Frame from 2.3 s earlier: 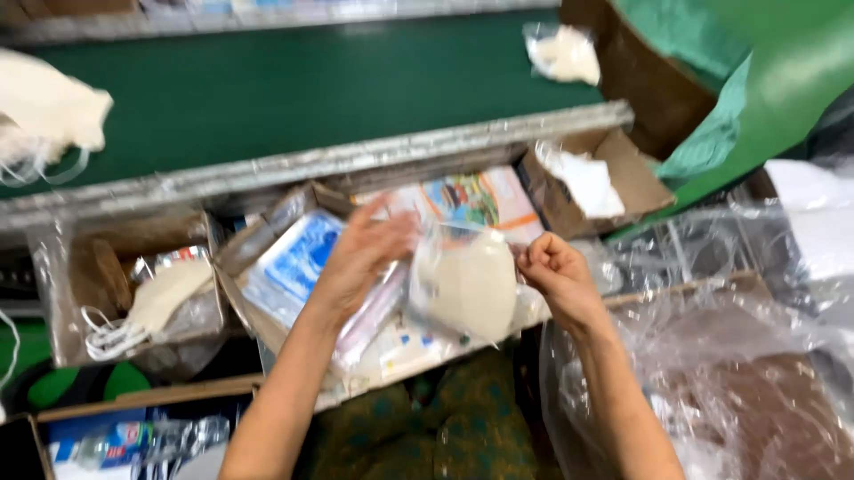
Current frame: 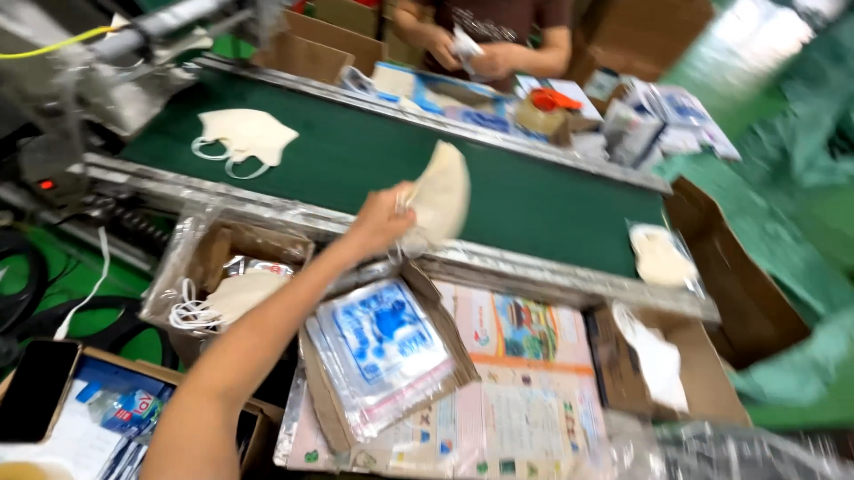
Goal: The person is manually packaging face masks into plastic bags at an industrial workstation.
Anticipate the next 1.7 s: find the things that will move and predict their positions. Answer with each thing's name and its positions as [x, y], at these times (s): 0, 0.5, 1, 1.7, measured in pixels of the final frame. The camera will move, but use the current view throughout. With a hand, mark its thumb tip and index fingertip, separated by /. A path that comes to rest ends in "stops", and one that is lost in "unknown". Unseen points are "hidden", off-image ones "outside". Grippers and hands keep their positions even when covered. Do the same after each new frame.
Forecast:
stack of cream masks with white ear loops: [436, 197] outside [570, 455] [541, 460]
left hand: [413, 213]/[422, 192] [475, 409]/[488, 372] outside/[529, 419] outside/[518, 414]
right hand: outside/[677, 365] [607, 476]/[595, 441] [570, 459]/[589, 433] [527, 479]/[560, 426]

